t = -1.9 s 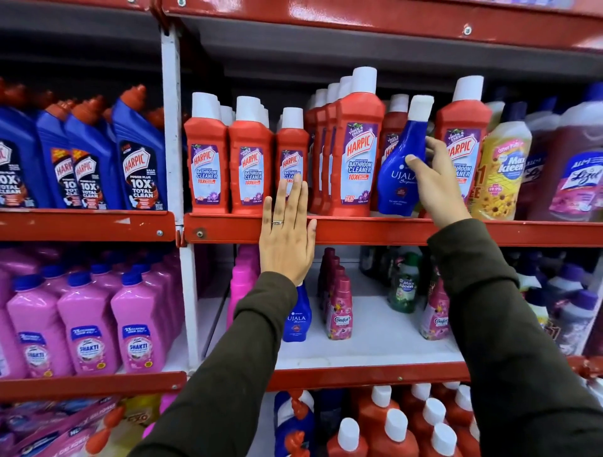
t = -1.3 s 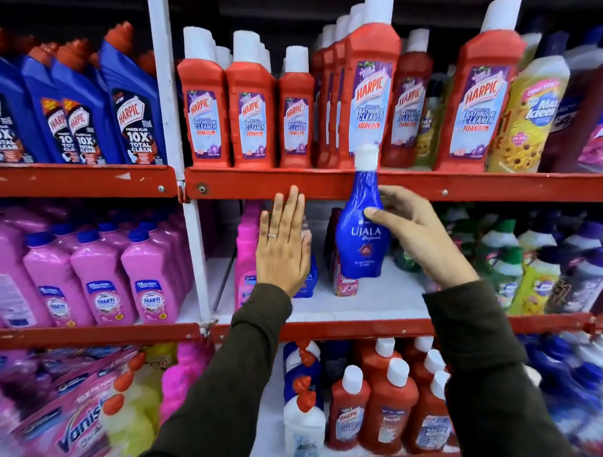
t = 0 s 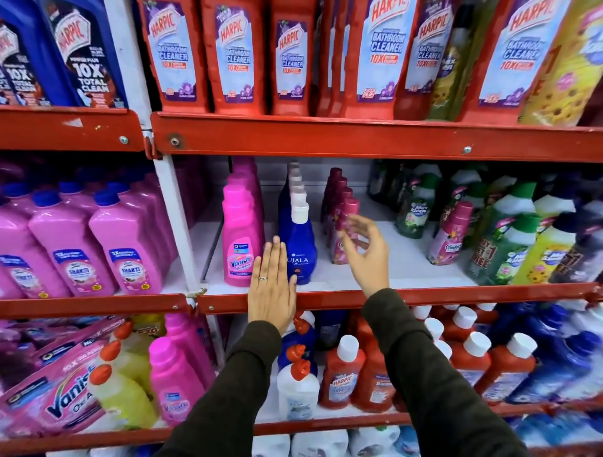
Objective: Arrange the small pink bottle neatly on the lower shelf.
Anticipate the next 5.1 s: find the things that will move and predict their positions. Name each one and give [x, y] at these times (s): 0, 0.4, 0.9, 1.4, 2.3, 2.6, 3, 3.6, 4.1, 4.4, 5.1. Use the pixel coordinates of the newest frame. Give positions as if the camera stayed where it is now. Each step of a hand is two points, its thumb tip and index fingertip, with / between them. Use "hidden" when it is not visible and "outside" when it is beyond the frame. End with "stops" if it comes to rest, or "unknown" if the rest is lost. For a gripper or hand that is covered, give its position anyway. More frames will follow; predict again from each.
small pink Comfort bottle: [449, 234] [452, 232] [427, 229] [353, 249] stops
left hand: [289, 274]/[275, 244] [289, 274]/[276, 242] [290, 273]/[276, 242] [289, 274]/[276, 244] [345, 254]/[334, 251] [350, 254]/[339, 249] [331, 255]/[324, 246] [277, 249]/[291, 249] [283, 249]/[284, 251] [263, 264]/[266, 244] [221, 252]/[235, 250]
right hand: [341, 235]/[349, 218] [438, 228]/[474, 219] [419, 221]/[438, 214] [344, 237]/[364, 229] [379, 239]/[354, 251] [377, 240]/[350, 248] [394, 245]/[378, 241] [315, 253]/[304, 250] [316, 253]/[308, 248] [322, 262]/[316, 250] [253, 257]/[258, 252]

